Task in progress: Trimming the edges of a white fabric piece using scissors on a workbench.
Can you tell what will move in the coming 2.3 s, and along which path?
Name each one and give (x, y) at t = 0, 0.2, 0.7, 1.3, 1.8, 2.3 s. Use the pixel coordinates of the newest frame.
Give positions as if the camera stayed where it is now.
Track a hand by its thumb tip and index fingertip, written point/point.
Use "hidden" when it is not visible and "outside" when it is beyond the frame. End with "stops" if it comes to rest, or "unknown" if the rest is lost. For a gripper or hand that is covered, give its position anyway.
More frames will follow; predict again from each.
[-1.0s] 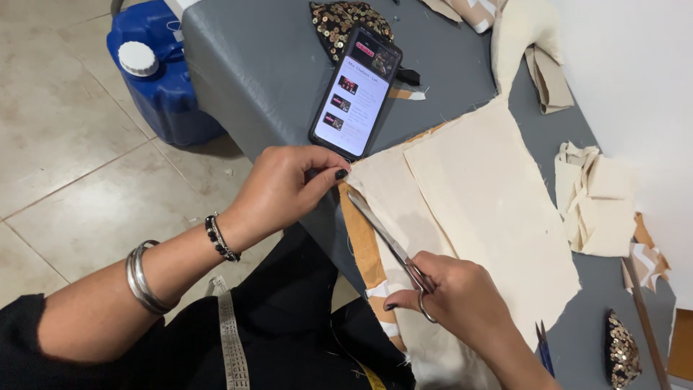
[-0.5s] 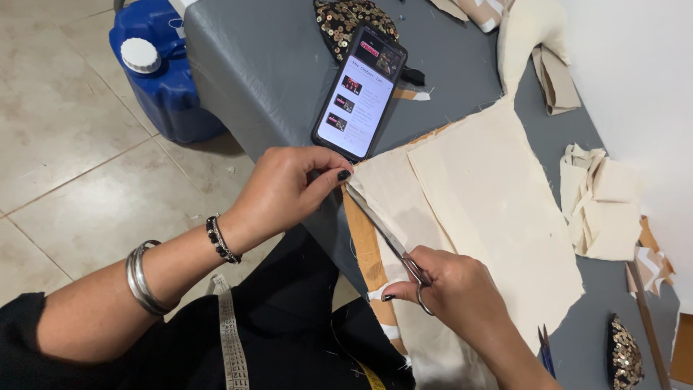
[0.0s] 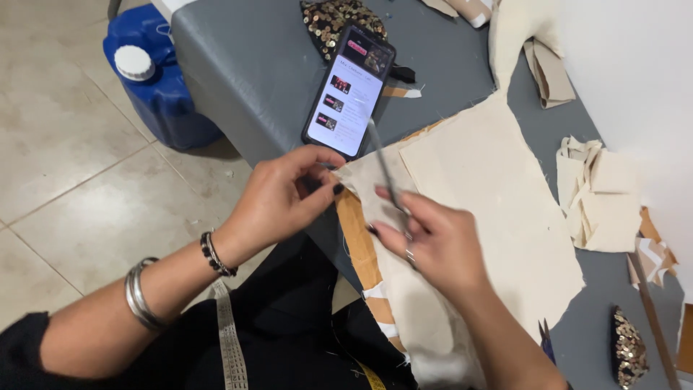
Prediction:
silver metal scissors: (392, 190) (343, 153) (374, 135) (392, 136) (403, 252) (400, 248)
white fabric piece with orange patterned backing: (476, 217) (474, 224) (474, 226) (484, 229) (467, 223) (465, 220)
left hand: (333, 190)/(342, 165) (330, 193)/(339, 164) (331, 193)/(339, 163) (342, 185)/(354, 178) stops
right hand: (372, 234)/(379, 200) (344, 194)/(353, 183) (360, 175)/(364, 174) (375, 177)/(376, 174) (390, 309)/(439, 290) (391, 292)/(437, 282)

